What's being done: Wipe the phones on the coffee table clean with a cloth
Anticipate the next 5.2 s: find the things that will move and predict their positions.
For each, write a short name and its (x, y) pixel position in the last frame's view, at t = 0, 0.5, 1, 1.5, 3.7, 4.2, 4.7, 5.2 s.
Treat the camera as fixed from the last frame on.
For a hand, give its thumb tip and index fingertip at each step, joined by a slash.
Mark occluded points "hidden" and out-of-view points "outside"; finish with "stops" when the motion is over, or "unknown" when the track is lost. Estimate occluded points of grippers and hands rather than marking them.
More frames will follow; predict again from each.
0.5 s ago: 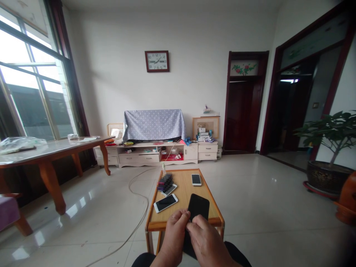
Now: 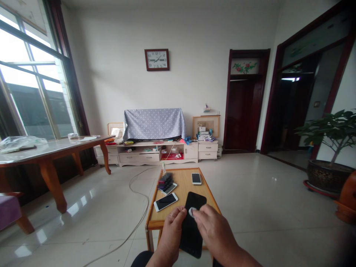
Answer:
black smartphone: (192, 225) (186, 217) (188, 223) (191, 227) (184, 228) (182, 222) (177, 216) (177, 216)
small white cloth: (192, 211) (188, 231) (191, 208) (197, 191) (180, 213) (179, 221) (185, 219) (173, 233)
left hand: (186, 209)/(188, 212) (180, 205)/(183, 206) (186, 210)/(189, 208) (187, 219)/(200, 224) (178, 209)/(189, 211) (176, 205)/(190, 208) (171, 201)/(184, 197) (172, 203)/(179, 203)
right hand: (198, 215)/(193, 213) (194, 242)/(186, 235) (198, 215)/(192, 209) (201, 197)/(199, 195) (188, 217)/(181, 213) (187, 226)/(181, 228) (189, 222)/(186, 222) (180, 238)/(176, 241)

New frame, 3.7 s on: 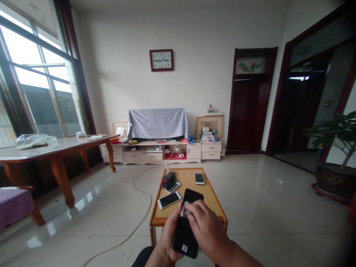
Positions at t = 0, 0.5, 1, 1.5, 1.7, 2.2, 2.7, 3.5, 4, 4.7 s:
black smartphone: (188, 224) (186, 219) (182, 212) (181, 212) (179, 215) (178, 217) (178, 216) (186, 225) (182, 237) (187, 222)
small white cloth: (185, 210) (183, 217) (189, 215) (178, 228) (181, 229) (183, 230) (184, 232) (188, 224) (185, 208) (173, 243)
left hand: (183, 206)/(194, 209) (181, 202)/(194, 206) (176, 198)/(188, 195) (177, 200)/(184, 200) (173, 201)/(180, 202) (173, 202)/(180, 203) (174, 201)/(182, 203) (180, 206)/(195, 207) (172, 210)/(191, 209) (171, 203)/(194, 203)
right hand: (193, 214)/(186, 210) (191, 222)/(185, 223) (194, 218)/(191, 218) (184, 233)/(181, 236) (187, 234)/(184, 237) (189, 235)/(185, 239) (189, 237)/(186, 241) (196, 235)/(186, 227) (188, 235)/(183, 211) (183, 262)/(173, 248)

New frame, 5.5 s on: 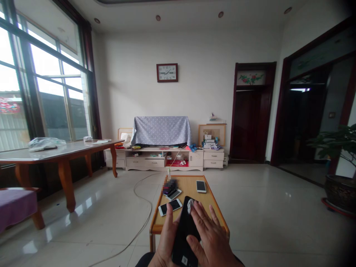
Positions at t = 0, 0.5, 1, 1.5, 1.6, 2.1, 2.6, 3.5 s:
small white cloth: (190, 205) (190, 208) (185, 220) (179, 231) (171, 249) (185, 229) (191, 209) (173, 239)
left hand: (173, 204)/(193, 203) (180, 212)/(193, 211) (177, 210)/(193, 210) (172, 205)/(194, 206) unknown
right hand: (188, 240)/(189, 211) (189, 241)/(189, 213) (182, 259)/(183, 227) (182, 259)/(180, 233) outside/(172, 252) outside/(184, 232) (196, 223)/(193, 206) outside/(176, 242)

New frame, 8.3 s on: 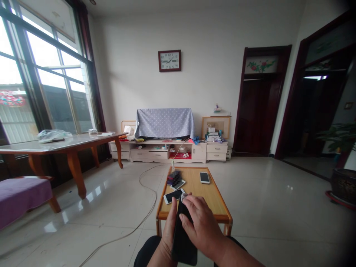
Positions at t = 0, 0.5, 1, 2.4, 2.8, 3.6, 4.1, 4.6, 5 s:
black smartphone: (184, 231) (184, 229) (184, 229) (178, 215) (179, 213) (182, 209) (182, 221) (184, 217) (187, 223)
small white cloth: (184, 197) (188, 199) (190, 199) (173, 233) (174, 227) (178, 213) (191, 202) (184, 204) (194, 195)
left hand: (176, 199)/(190, 196) (177, 199)/(190, 193) (177, 199)/(190, 193) (169, 195)/(174, 189) (172, 196)/(176, 189) (173, 195)/(180, 188) (175, 195)/(184, 187) (178, 197)/(186, 189) (180, 197)/(191, 191)
right hand: (184, 218)/(181, 204) (190, 220)/(186, 206) (193, 219)/(188, 205) (179, 258)/(172, 233) (180, 246)/(175, 224) (182, 232)/(177, 212) (189, 215)/(186, 201) (186, 217)/(183, 200) (194, 201)/(191, 191)

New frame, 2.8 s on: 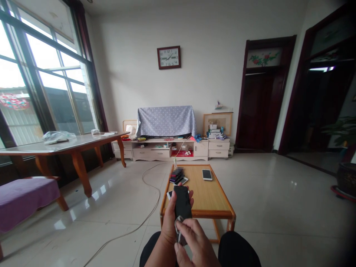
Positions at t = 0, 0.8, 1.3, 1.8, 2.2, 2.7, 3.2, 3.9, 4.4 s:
black smartphone: (183, 209) (185, 205) (186, 217) (188, 213) (191, 219) (192, 224) (193, 229) (192, 226) (186, 215)
small white cloth: (179, 223) (182, 210) (194, 199) (188, 201) (197, 191) (181, 235) (189, 204) (196, 196) (183, 229)
left hand: (176, 193)/(179, 186) (177, 192)/(184, 186) (178, 192)/(187, 185) (181, 194)/(189, 186) (183, 194)/(194, 188) unknown
right hand: (185, 241)/(179, 220) (186, 228)/(181, 208) (193, 212)/(189, 198) (190, 213)/(187, 197) (198, 198)/(195, 188) (186, 250)/(177, 239) (193, 204)/(189, 205) (199, 190)/(199, 191) (189, 234)/(184, 237)

